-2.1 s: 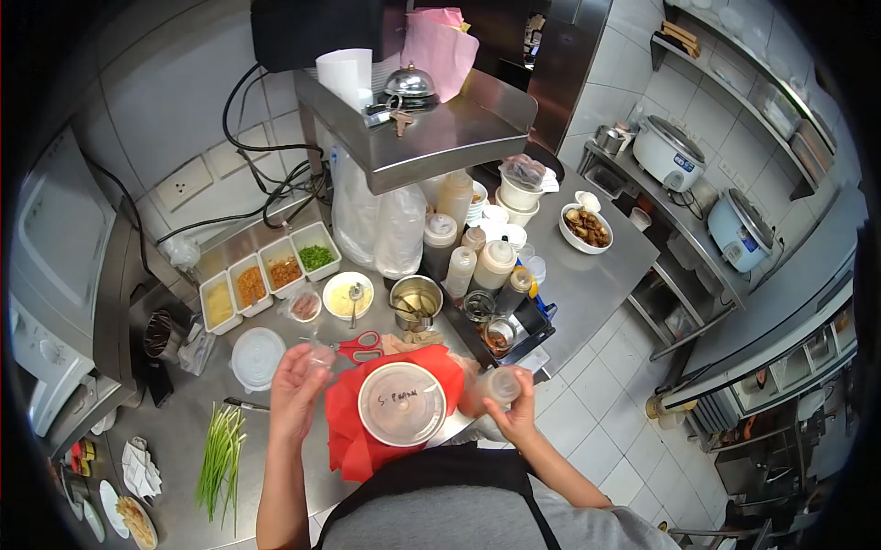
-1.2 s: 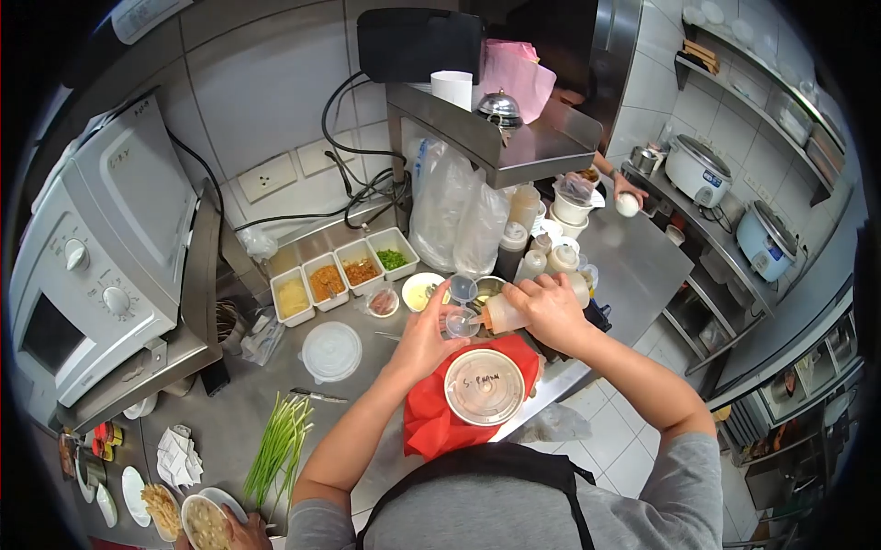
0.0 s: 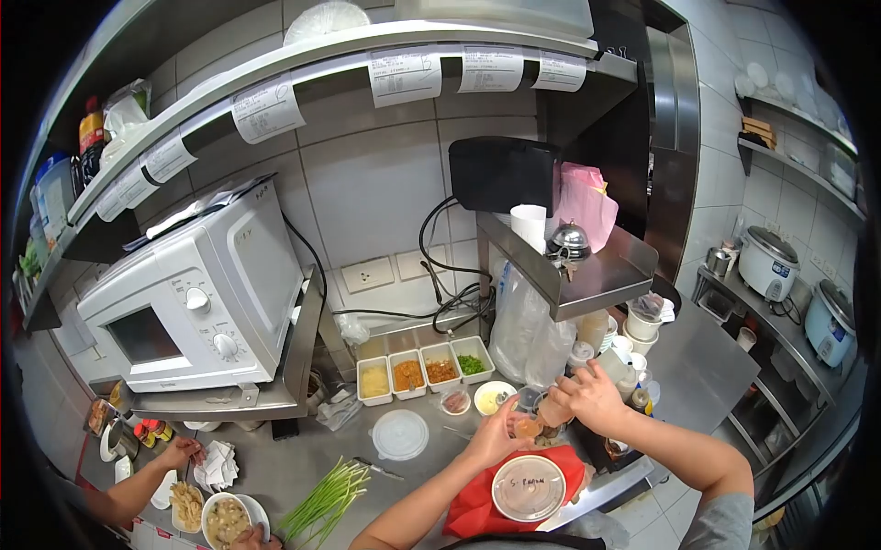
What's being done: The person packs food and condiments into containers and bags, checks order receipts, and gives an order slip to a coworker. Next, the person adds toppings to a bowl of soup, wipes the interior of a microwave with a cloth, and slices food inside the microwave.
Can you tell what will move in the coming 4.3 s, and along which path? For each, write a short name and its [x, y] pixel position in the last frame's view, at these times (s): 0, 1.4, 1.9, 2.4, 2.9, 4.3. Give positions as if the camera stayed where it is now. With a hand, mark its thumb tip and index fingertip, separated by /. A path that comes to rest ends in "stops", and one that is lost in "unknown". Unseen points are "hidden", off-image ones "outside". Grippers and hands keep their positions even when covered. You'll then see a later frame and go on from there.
translucent sauce squeeze bottle: [585, 388] [597, 376] [584, 385] [580, 395] [664, 403] [644, 424]
small clear plastic sauce cup: [526, 426] [540, 414] [543, 416] [542, 417] [461, 461] [427, 493]
left hand: [532, 442]/[519, 395] [547, 430]/[531, 385] [545, 431]/[536, 391] [549, 435]/[530, 387] [474, 471]/[455, 439] [431, 513]/[409, 458]
right hand: [570, 402]/[558, 391] [585, 390]/[571, 378] [585, 397]/[572, 378] [594, 400]/[578, 374] [648, 418]/[666, 391] [428, 463]/[419, 485]

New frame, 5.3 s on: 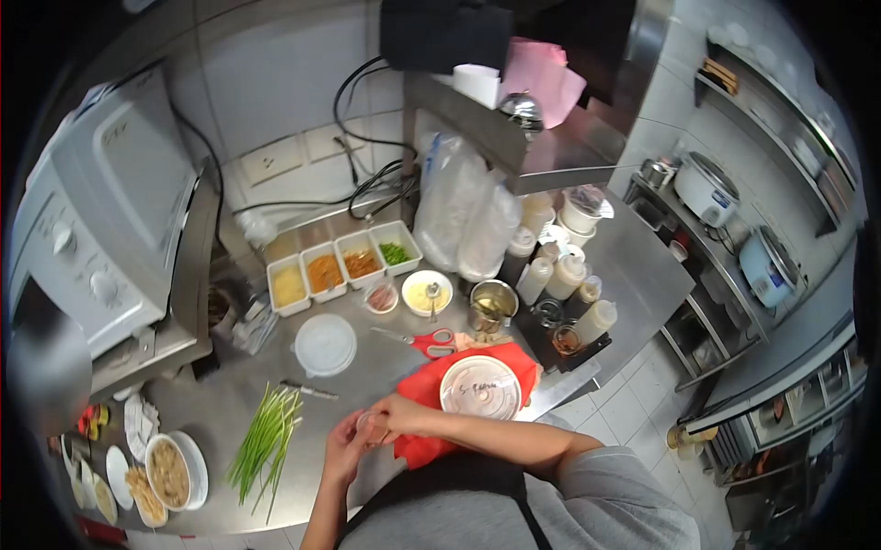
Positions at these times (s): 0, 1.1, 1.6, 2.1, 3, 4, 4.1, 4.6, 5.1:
white dish of fried food: [145, 496] [147, 496] [128, 515] [259, 505] [654, 293] [630, 276] stops
left hand: [368, 424]/[367, 411] [166, 518]/[169, 514] [153, 533]/[151, 529] unknown
right hand: [368, 419]/[366, 422] [358, 414]/[346, 389] [363, 378]/[351, 359] unknown

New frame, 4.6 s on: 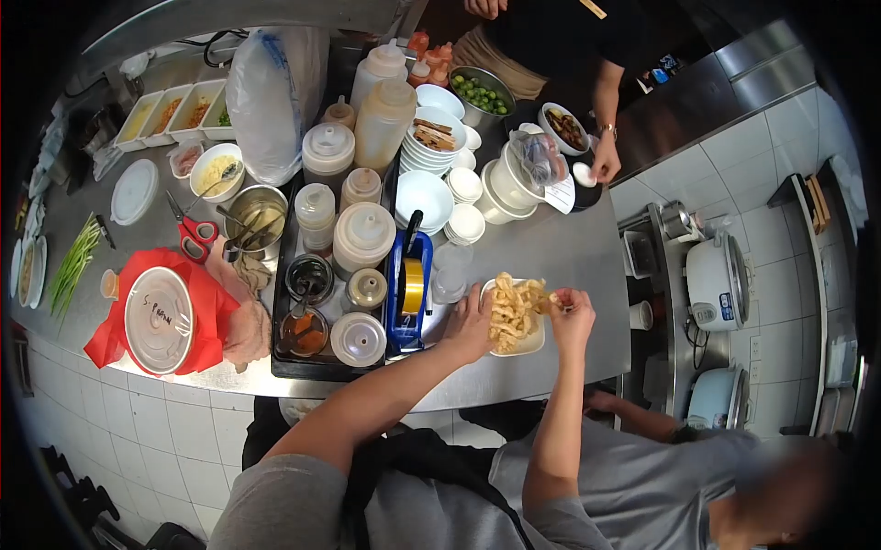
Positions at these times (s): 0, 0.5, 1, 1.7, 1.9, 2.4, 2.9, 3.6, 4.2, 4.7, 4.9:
white dish of fried food: [513, 315] [515, 315] [506, 318] [494, 329] [494, 329] [494, 329] [515, 316] [558, 258] [567, 243] stops
small white sauce dish: [465, 221] [465, 221] [465, 221] [465, 221] [465, 221] [465, 221] [465, 221] [468, 227] [537, 284] [544, 290] [543, 291]
left hand: [493, 346]/[486, 289] [484, 337]/[490, 295] [480, 384]/[496, 338] [167, 493]/[154, 487] [161, 491]/[155, 484] [84, 450]/[91, 422] [60, 433]/[61, 428] [469, 225]/[465, 227] [528, 307]/[522, 307] unknown
right hand: [547, 307]/[554, 293] [550, 346]/[547, 336] [520, 360]/[523, 346] [375, 465]/[368, 438] [217, 466]/[219, 440] [105, 487]/[82, 454] [536, 362]/[533, 359] [579, 287]/[574, 286] [544, 284]/[530, 277] [560, 285]/[573, 283] [515, 241]/[520, 231]

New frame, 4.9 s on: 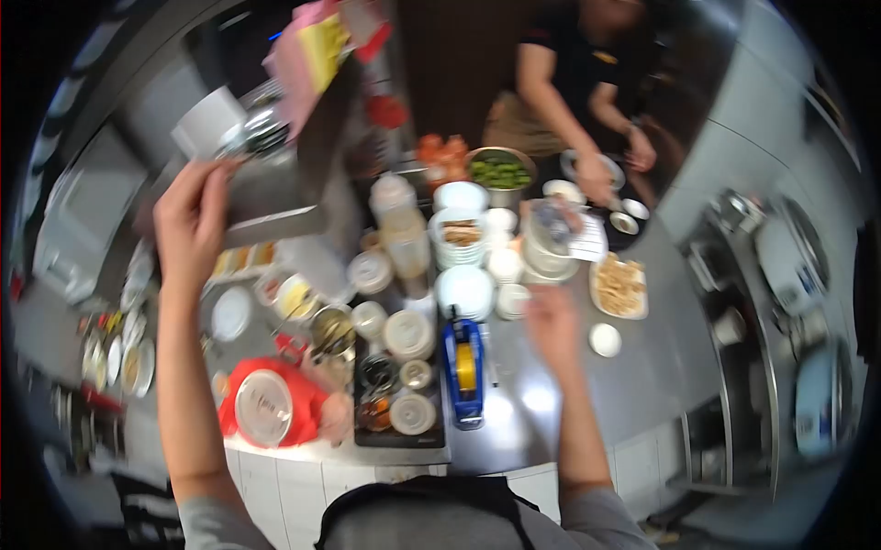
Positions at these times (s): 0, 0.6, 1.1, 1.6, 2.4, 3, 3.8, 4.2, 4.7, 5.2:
small clear plastic sauce cup: [220, 382] [220, 382] [220, 382] [220, 382] [220, 382] [220, 382] [220, 382] [220, 382] [204, 367] [204, 359]
small clear plastic bag: hidden hidden hidden hidden hidden [315, 263] [161, 308] [154, 357] [171, 409] [186, 346]
red carrier bag: [282, 401] [282, 401] [282, 401] [248, 414] [236, 407] stops
left hand: [220, 171]/[227, 166] [149, 393]/[157, 401] [198, 413]/[202, 411] [200, 407]/[212, 409] [251, 254]/[260, 237] [304, 220]/[305, 212] [133, 297]/[137, 289] [145, 374]/[145, 359] [158, 398]/[172, 393] [159, 341]/[167, 308]
right hand: [533, 310]/[537, 299] [272, 485]/[268, 479] [279, 430]/[275, 412] [229, 415]/[219, 401] [323, 225]/[331, 210] [302, 258]/[344, 221] [185, 314]/[180, 306] [162, 366]/[177, 366] [203, 362]/[210, 361] [206, 347]/[203, 348]

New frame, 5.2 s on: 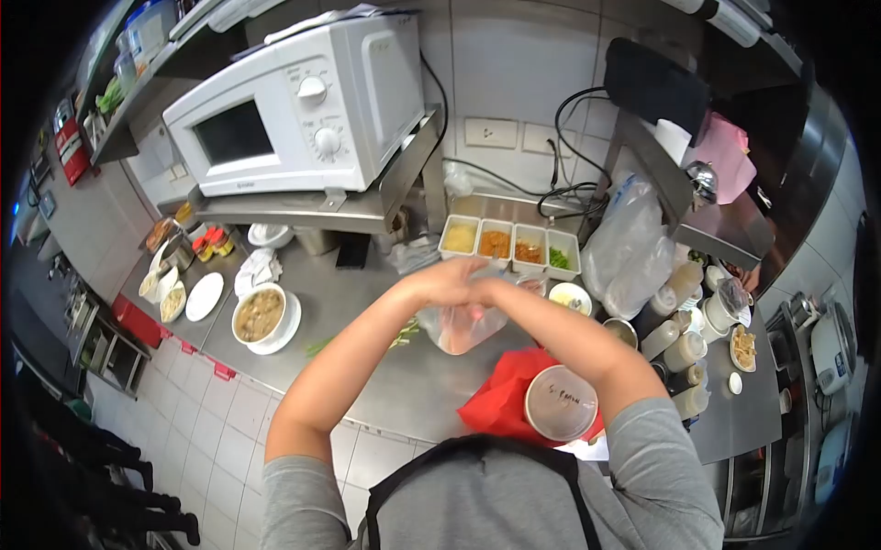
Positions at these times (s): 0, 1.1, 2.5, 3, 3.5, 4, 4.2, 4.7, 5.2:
small clear plastic bag: [461, 316] [448, 331] [451, 340] [481, 351] [469, 331] [455, 347] [456, 356] [459, 368] [472, 354]
left hand: [474, 299]/[483, 263] [408, 332]/[427, 305] [477, 375]/[478, 366] [488, 381]/[484, 375] [461, 333]/[461, 314] [459, 355]/[458, 329] [456, 355]/[456, 334] [449, 356]/[448, 348] [464, 353]/[464, 351]
right hand: [461, 325]/[448, 325] [540, 327]/[546, 328] [448, 352]/[449, 355] [462, 299]/[468, 318] [473, 324]/[474, 327] [460, 353]/[455, 332] [462, 354]/[456, 343] [462, 349]/[462, 346] [470, 340]/[468, 346]

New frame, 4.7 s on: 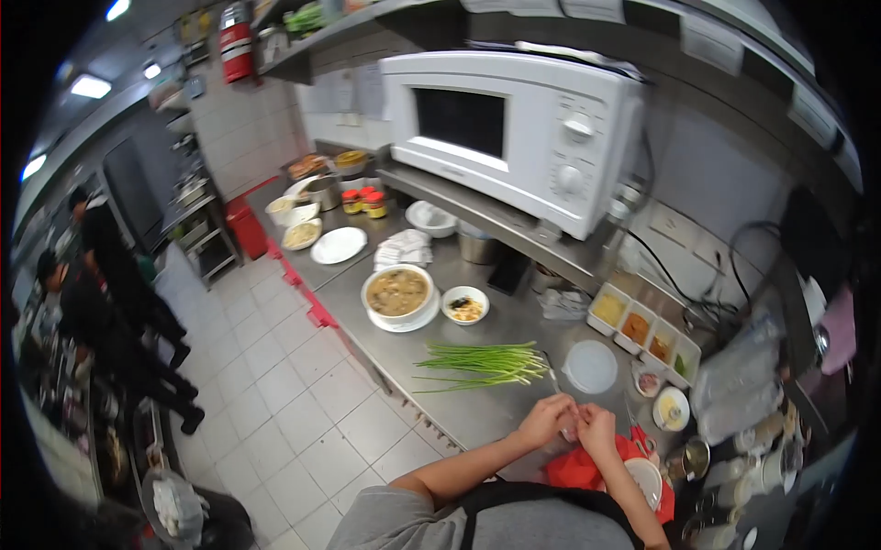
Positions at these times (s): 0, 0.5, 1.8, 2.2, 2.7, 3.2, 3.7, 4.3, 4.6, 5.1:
small clear plastic sauce cup: hidden hidden [555, 415] [574, 391] [590, 402] [605, 412] [606, 410] hidden hidden hidden
small clear plastic bag: [571, 429] [589, 422] [560, 405] [579, 384] [597, 397] [606, 410] [606, 408] hidden hidden hidden
red-handled scissors: [639, 437] [639, 437] [632, 422] [624, 415] [630, 416] [639, 399] [649, 414] stops
red carrier bag: [585, 469] [585, 469] [585, 469] [585, 469] [585, 469] [585, 469] [591, 476] [577, 473] [586, 471] [578, 448]
left hand: [568, 415]/[572, 408] [585, 418]/[586, 417] [570, 402]/[569, 394] [583, 381]/[586, 376] [605, 396]/[609, 393] [600, 379]/[605, 373] [600, 480]/[610, 469] [590, 453]/[594, 437] [574, 452]/[587, 454] [556, 417]/[585, 412]
right hand: [578, 413]/[579, 410] [590, 409]/[585, 413] [634, 434]/[638, 424] [627, 441]/[635, 410] [626, 437]/[631, 413] [628, 422]/[642, 408] [598, 418]/[595, 399] [660, 446]/[663, 441] [605, 481]/[610, 470] [583, 469]/[592, 455]

